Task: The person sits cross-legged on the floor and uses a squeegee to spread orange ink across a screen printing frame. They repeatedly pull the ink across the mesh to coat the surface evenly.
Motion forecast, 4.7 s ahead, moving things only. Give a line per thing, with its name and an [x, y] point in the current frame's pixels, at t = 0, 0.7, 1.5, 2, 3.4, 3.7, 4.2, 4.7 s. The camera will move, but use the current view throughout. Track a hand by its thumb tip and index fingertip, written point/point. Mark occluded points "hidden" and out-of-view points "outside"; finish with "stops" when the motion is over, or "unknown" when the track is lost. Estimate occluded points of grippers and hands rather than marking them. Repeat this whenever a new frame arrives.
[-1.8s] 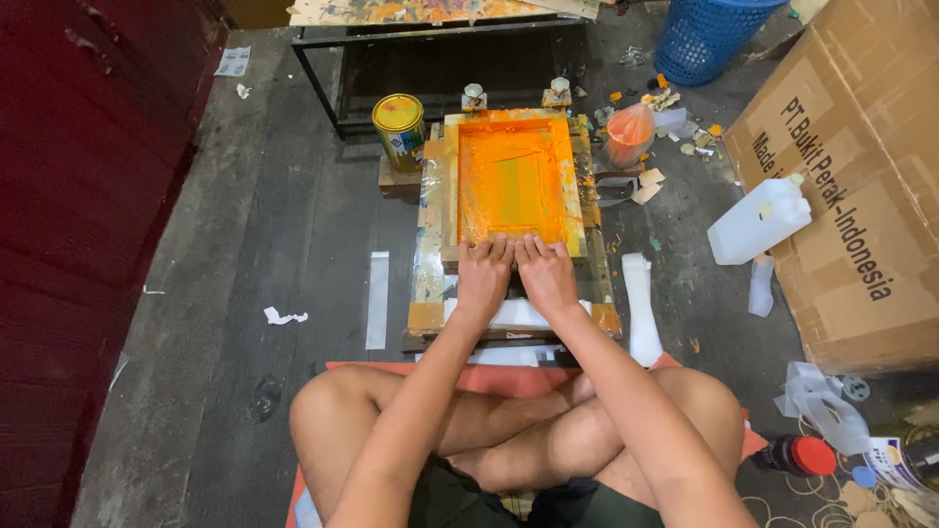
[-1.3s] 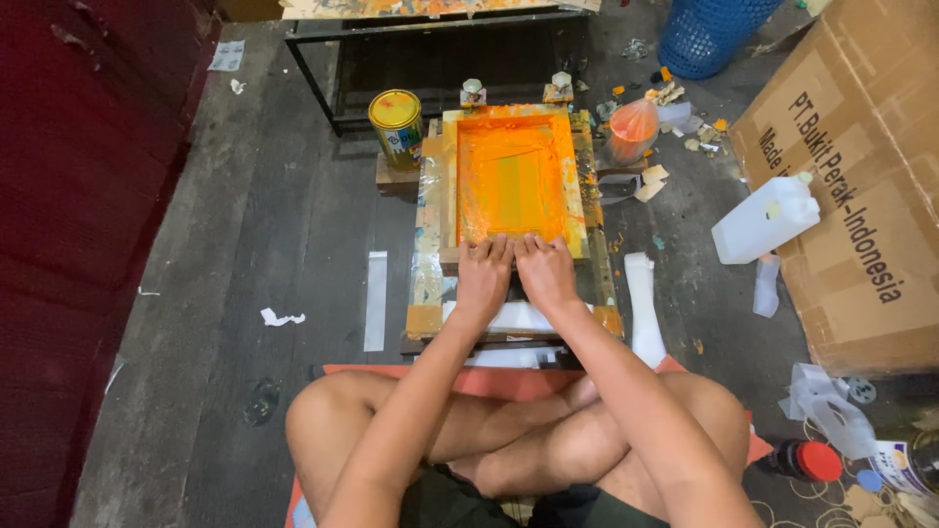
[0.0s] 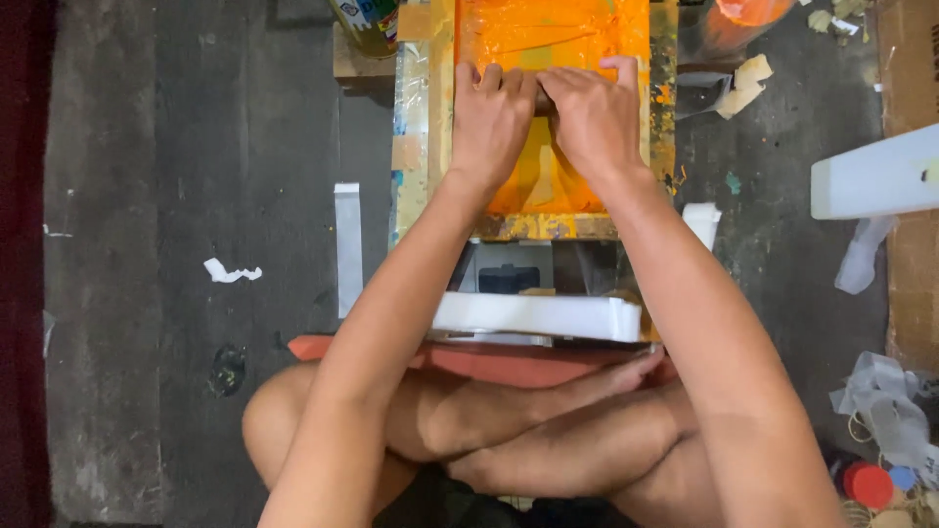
wooden-handled squeegee: [541, 98] [544, 224] [538, 248] [537, 244] [536, 87] [535, 87] [536, 180] [538, 223]
left hand: [514, 87]/[523, 89] [507, 213]/[516, 224] [525, 260]/[537, 245] [521, 259]/[535, 240] [521, 84]/[533, 72] [519, 75]/[529, 68] [514, 180]/[521, 184] [511, 229]/[513, 242]
right hand: [558, 90]/[538, 79] [579, 234]/[562, 235] [555, 254]/[542, 243] [549, 254]/[540, 236] [555, 87]/[543, 73] [555, 80]/[541, 74] [564, 175]/[539, 172] [567, 226]/[546, 217]

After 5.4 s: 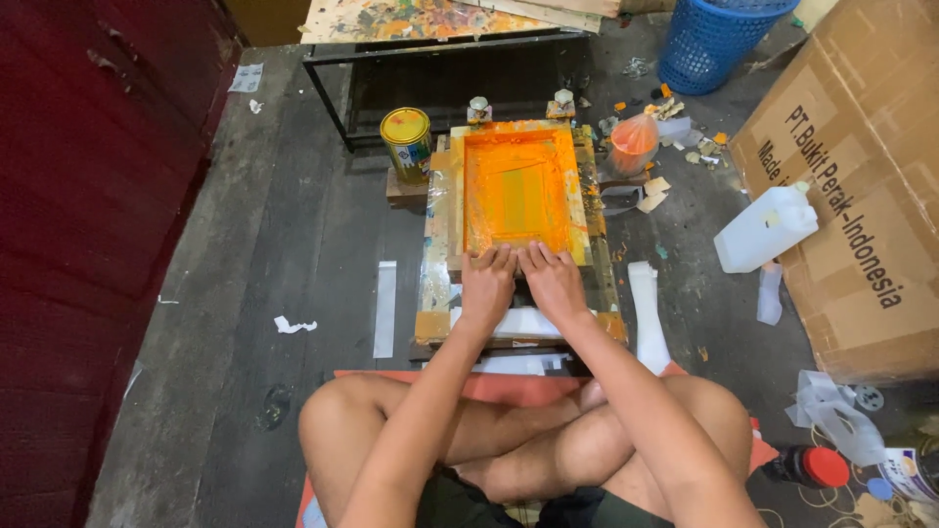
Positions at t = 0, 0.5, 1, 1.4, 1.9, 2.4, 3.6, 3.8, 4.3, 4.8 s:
wooden-handled squeegee: [518, 254] [515, 255] [518, 251] [520, 237] [511, 177] [513, 201] [518, 260] stops
left hand: [512, 271]/[515, 255] [511, 267]/[515, 254] [510, 263]/[516, 249] [506, 237]/[515, 226] [498, 173]/[504, 167] [501, 198]/[504, 196] [507, 276]/[512, 258] [509, 277]/[514, 260] [510, 280]/[512, 258] [510, 270]/[513, 255]
right hand: [532, 271]/[521, 253] [530, 268]/[518, 252] [532, 265]/[518, 249] [540, 242]/[521, 226] [527, 182]/[514, 170] [532, 206]/[517, 199] [531, 283]/[523, 259] stops

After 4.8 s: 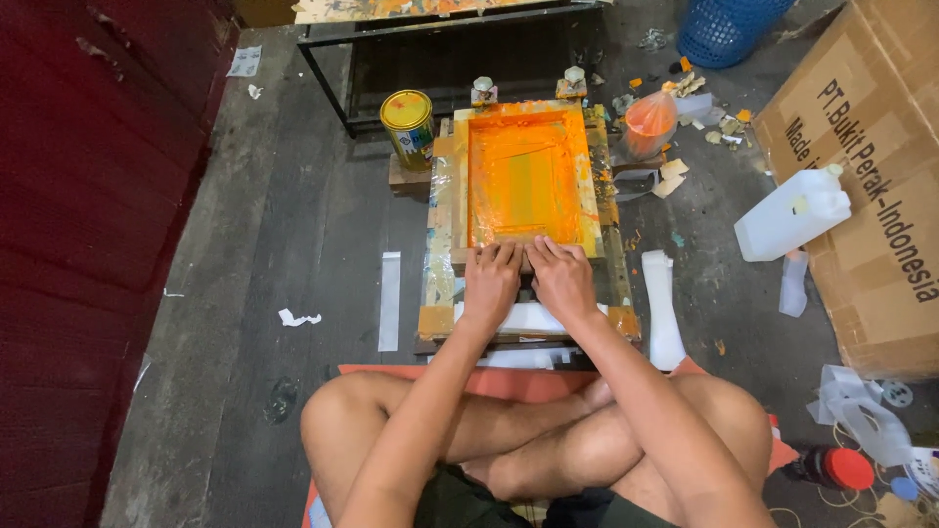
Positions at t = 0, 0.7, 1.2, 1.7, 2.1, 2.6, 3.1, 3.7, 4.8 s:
wooden-handled squeegee: [525, 251] [521, 208] [520, 164] [523, 198] [526, 239] [526, 247] [524, 248] [523, 249] [518, 202]
left hand: [516, 264]/[520, 247] [509, 207]/[516, 197] [506, 166]/[514, 149] [508, 196]/[512, 199] [507, 242]/[513, 244] [511, 256]/[518, 251] [515, 266]/[520, 246] [512, 265]/[521, 245] [504, 199]/[514, 192]
right hand: [538, 277]/[528, 247] [535, 216]/[524, 200] [532, 167]/[522, 151] [538, 204]/[531, 202] [542, 247]/[533, 242] [541, 261]/[531, 247] [538, 266]/[527, 246] [537, 268]/[527, 247] [533, 213]/[521, 195]

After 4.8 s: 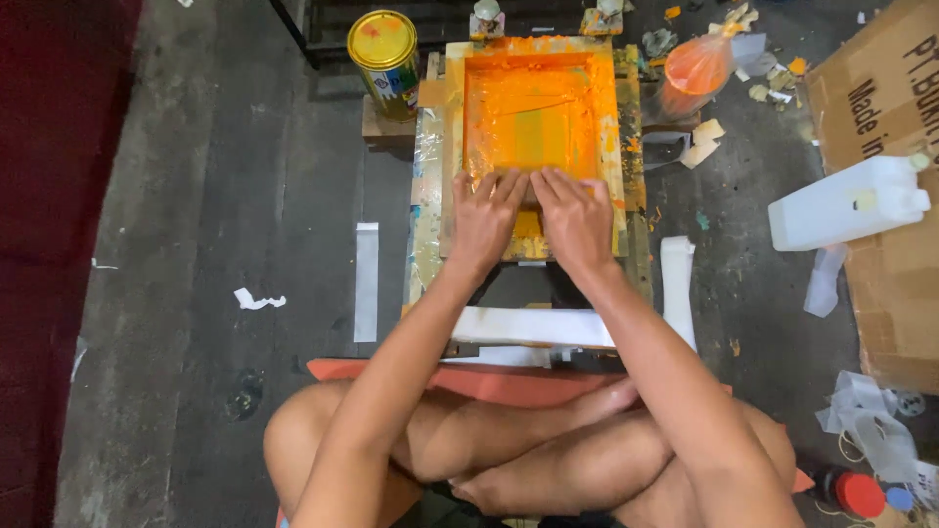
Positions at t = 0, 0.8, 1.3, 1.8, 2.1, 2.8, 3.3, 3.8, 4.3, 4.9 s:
wooden-handled squeegee: [530, 189] [527, 156] [530, 233] [530, 246] [531, 249] [528, 251] [529, 247] [532, 233] [532, 149] [527, 166]
left hand: [512, 186]/[526, 177] [507, 149]/[515, 154] [503, 236]/[516, 236] [505, 253]/[518, 254] [515, 262]/[525, 251] [516, 271]/[525, 247] [512, 265]/[527, 245] [513, 232]/[524, 222] [515, 143]/[524, 134] [506, 167]/[512, 165]
right hand: [546, 201]/[533, 178] [551, 151]/[535, 157] [559, 240]/[541, 237] [555, 253]/[542, 244] [546, 265]/[533, 249] [546, 265]/[531, 245] [545, 261]/[531, 242] [551, 239]/[538, 221] [548, 147]/[535, 135] [549, 165]/[535, 162]

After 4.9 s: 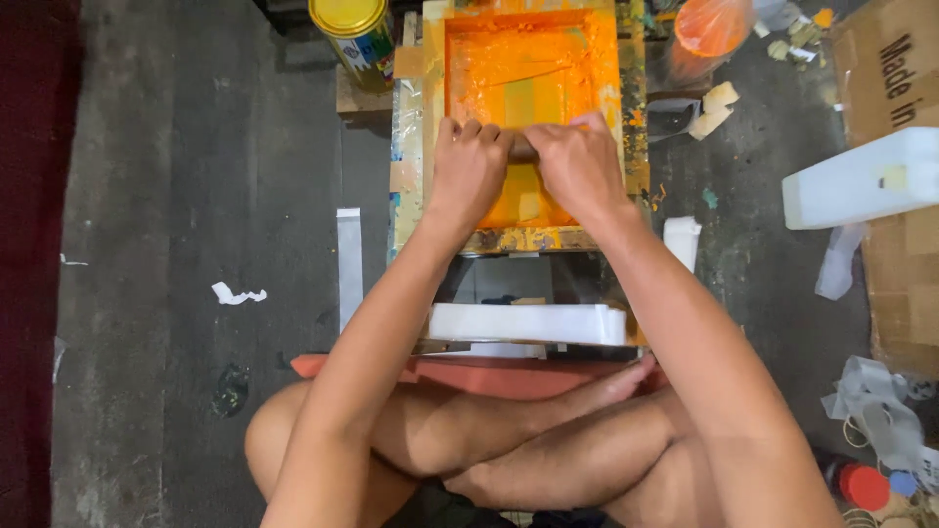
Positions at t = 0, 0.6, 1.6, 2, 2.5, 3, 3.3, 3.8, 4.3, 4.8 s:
wooden-handled squeegee: [521, 147] [528, 230] [523, 247] [521, 249] [520, 249] [523, 232] [519, 163] [517, 109] [522, 200] [522, 233]
left hand: [497, 147]/[503, 145] [507, 235]/[510, 227] [510, 265]/[512, 257] [512, 262]/[515, 244] [508, 261]/[515, 240] [504, 234]/[508, 221] [502, 163]/[509, 149] [494, 116]/[506, 95] [504, 207]/[505, 204] [499, 240]/[507, 234]
right hand: [545, 145]/[529, 141] [555, 244]/[548, 243] [543, 266]/[529, 238] [540, 267]/[531, 250] [536, 263]/[527, 251] [542, 238]/[529, 230] [539, 166]/[524, 156] [536, 108]/[522, 94] [551, 209]/[533, 206] [550, 242]/[529, 234]

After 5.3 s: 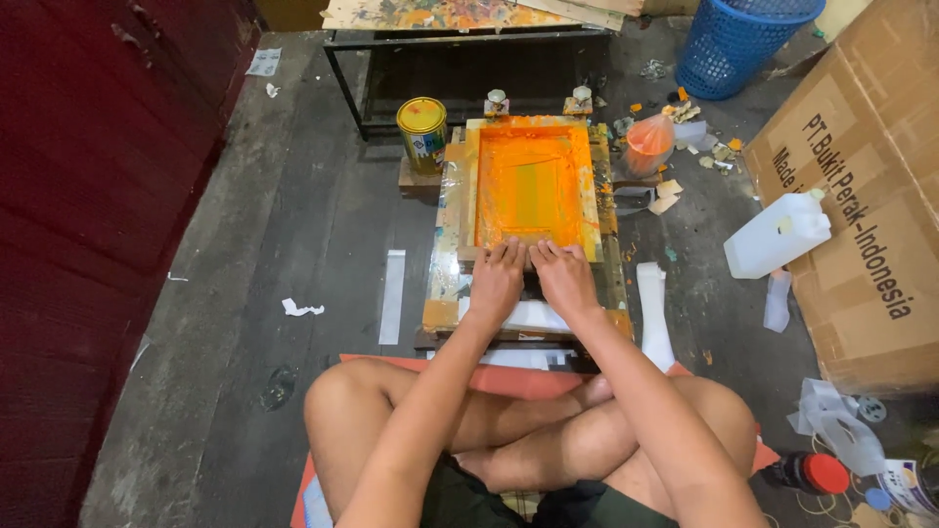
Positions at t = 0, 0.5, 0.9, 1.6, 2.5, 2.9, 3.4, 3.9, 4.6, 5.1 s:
wooden-handled squeegee: [528, 252] [528, 251] [527, 250] [527, 250] [526, 167] [527, 183] [529, 240] stops
left hand: [518, 268]/[523, 246] [518, 272]/[524, 246] [519, 270]/[524, 245] [514, 259]/[523, 241] [516, 159]/[520, 156] [514, 181]/[518, 182] [507, 240]/[514, 247] [508, 250]/[514, 256] [514, 254]/[518, 250] [519, 250]/[522, 248]
right hand: [541, 263]/[533, 252] [539, 264]/[532, 250] [539, 264]/[531, 249] [541, 265]/[532, 247] [541, 173]/[530, 162] [542, 180]/[528, 174] [551, 244]/[537, 236] [548, 254]/[533, 244] [544, 253]/[535, 246] [538, 254]/[532, 245]

